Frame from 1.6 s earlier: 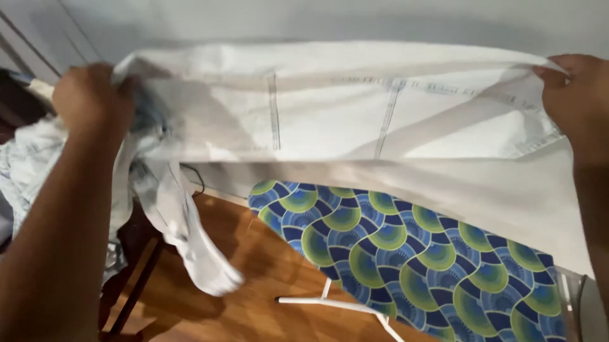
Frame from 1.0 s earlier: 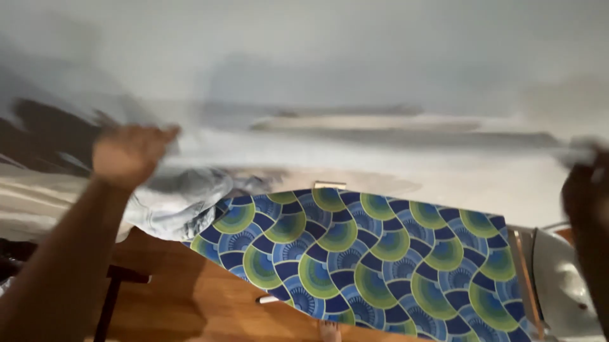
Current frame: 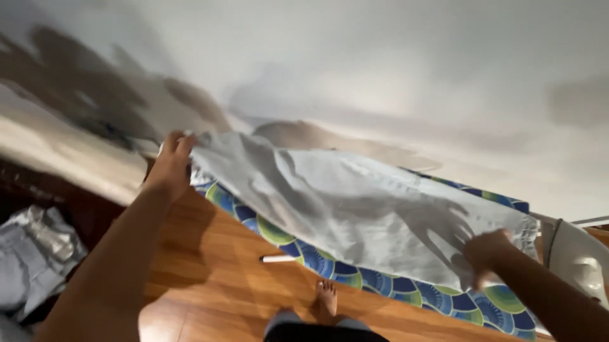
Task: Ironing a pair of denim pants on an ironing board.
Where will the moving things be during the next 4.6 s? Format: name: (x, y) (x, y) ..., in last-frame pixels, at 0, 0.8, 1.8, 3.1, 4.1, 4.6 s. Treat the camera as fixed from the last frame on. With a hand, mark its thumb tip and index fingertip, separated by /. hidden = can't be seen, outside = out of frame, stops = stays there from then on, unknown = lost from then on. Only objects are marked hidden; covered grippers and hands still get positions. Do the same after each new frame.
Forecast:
light denim pants: (347, 204) (342, 184) (350, 191) (362, 207) (353, 213) (349, 201)
left hand: (181, 168)/(191, 140) (165, 119)/(199, 109) (203, 187)/(244, 169) (326, 173)/(323, 149) (207, 183)/(199, 193) (198, 180)/(164, 189)
right hand: (479, 297)/(475, 271) (487, 259)/(492, 258) (465, 279)/(455, 238) (416, 224)/(422, 204) (374, 173)/(388, 160) (402, 163)/(414, 156)

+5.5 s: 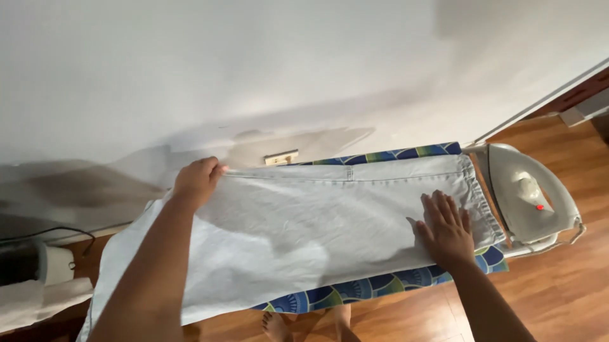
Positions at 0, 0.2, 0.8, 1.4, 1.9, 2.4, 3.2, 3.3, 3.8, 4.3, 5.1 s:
light denim pants: (281, 237) (279, 239) (302, 241) (309, 241) (286, 239) stops
white clothes iron: (528, 193) (528, 193) (528, 193) (528, 193) (528, 193) (528, 193) (553, 172) (591, 162) (441, 221) (380, 249) (371, 253)
left hand: (226, 167)/(216, 172) (226, 156)/(219, 158) (339, 185)/(331, 157) (327, 164)/(318, 148) (352, 214)/(341, 178) (269, 247)/(243, 217) (387, 252)/(376, 213) (367, 232)/(361, 204) (279, 232)/(272, 211) (274, 237)/(275, 213) (273, 237)/(277, 214)
right hand: (420, 222)/(428, 195) (420, 222)/(428, 194) (417, 182)/(421, 159) (440, 172)/(438, 150) (431, 198)/(436, 170) (450, 238)/(453, 207) (556, 170)/(577, 170) (580, 150)/(606, 151) (413, 226)/(435, 207) (353, 254)/(376, 240) (345, 244)/(352, 238)

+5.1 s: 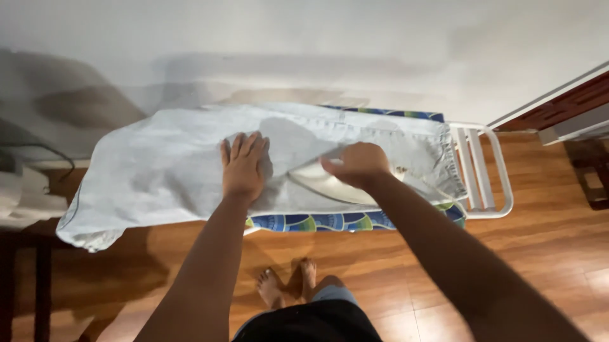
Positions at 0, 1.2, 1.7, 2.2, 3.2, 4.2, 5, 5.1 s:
white clothes iron: (344, 181) (417, 181) (428, 189) (390, 191) (428, 187) (428, 196) (416, 148) (414, 147)
left hand: (258, 161)/(265, 141) (258, 162)/(266, 141) (260, 161)/(269, 138) (260, 160)/(266, 140) (255, 160)/(263, 137) (254, 160)/(261, 140) (267, 148)/(260, 129) (268, 149)/(259, 130)
right hand: (323, 170)/(330, 170) (401, 173)/(424, 176) (407, 187)/(423, 181) (363, 187)/(393, 192) (402, 180)/(428, 188) (411, 177)/(438, 197) (399, 141)/(415, 140) (397, 143)/(417, 145)

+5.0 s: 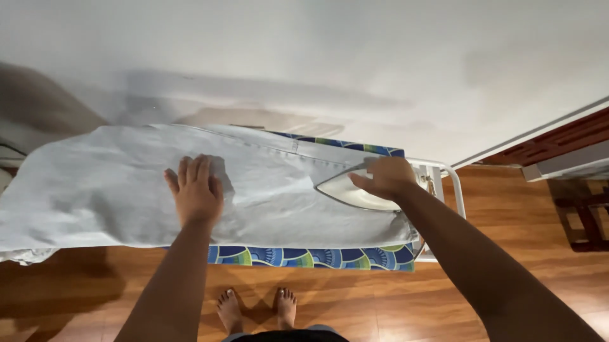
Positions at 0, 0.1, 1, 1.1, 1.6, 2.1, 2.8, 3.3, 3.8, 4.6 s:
white clothes iron: (366, 188) (365, 188) (368, 173) (368, 172) (366, 171) (371, 179) (372, 193) (378, 195) (392, 238) (395, 213)
left hand: (214, 178)/(207, 158) (213, 179)/(205, 158) (216, 180)/(209, 158) (216, 179)/(209, 157) (215, 178)/(208, 156) (216, 178)/(208, 157) (214, 179)/(206, 156) (216, 176)/(208, 153) (217, 179)/(207, 153) (227, 178)/(217, 153)
right hand: (352, 179)/(372, 177) (350, 181)/(374, 182) (354, 148)/(379, 169) (352, 150)/(380, 168) (349, 151)/(374, 164) (355, 171)/(381, 175) (354, 185)/(377, 187) (356, 193)/(387, 206) (382, 216)/(404, 236) (401, 176)/(418, 195)

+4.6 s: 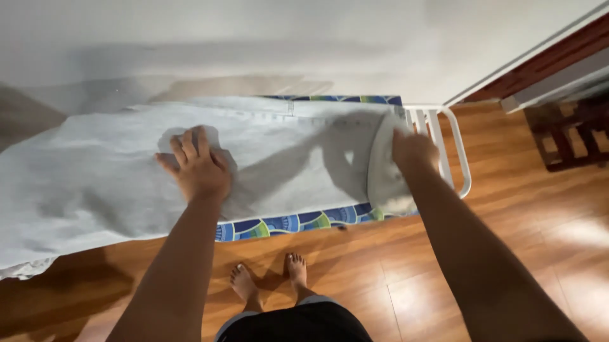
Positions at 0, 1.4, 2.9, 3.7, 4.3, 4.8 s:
white clothes iron: (393, 166) (394, 164) (286, 193) (362, 186) (296, 150) (301, 165)
left hand: (216, 154)/(200, 128) (215, 157)/(197, 130) (202, 133)/(221, 125) (235, 134)/(249, 127) (168, 137)/(158, 114) (158, 156)/(120, 147)
right hand: (395, 128)/(414, 146) (398, 125)/(417, 144) (301, 161)/(297, 185) (367, 155)/(376, 173) (278, 141)/(296, 132) (282, 165)/(290, 148)

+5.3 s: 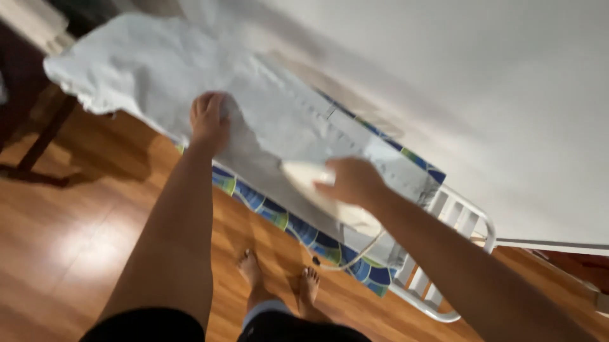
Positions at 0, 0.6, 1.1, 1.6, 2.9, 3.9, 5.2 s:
white clothes iron: (330, 195) (333, 178) (335, 185) (304, 175) (344, 204) (409, 246) (373, 230)
left hand: (228, 119)/(223, 95) (230, 118)/(223, 90) (228, 114)/(225, 86) (244, 109)/(241, 84) (245, 103)/(257, 83) (324, 142)/(342, 125) (322, 133)/(342, 122)
right hand: (315, 194)/(324, 176) (317, 162)/(337, 151) (318, 168)/(341, 151) (291, 166)/(310, 147) (344, 178)/(363, 191) (435, 220)/(434, 247) (369, 219)/(388, 219)

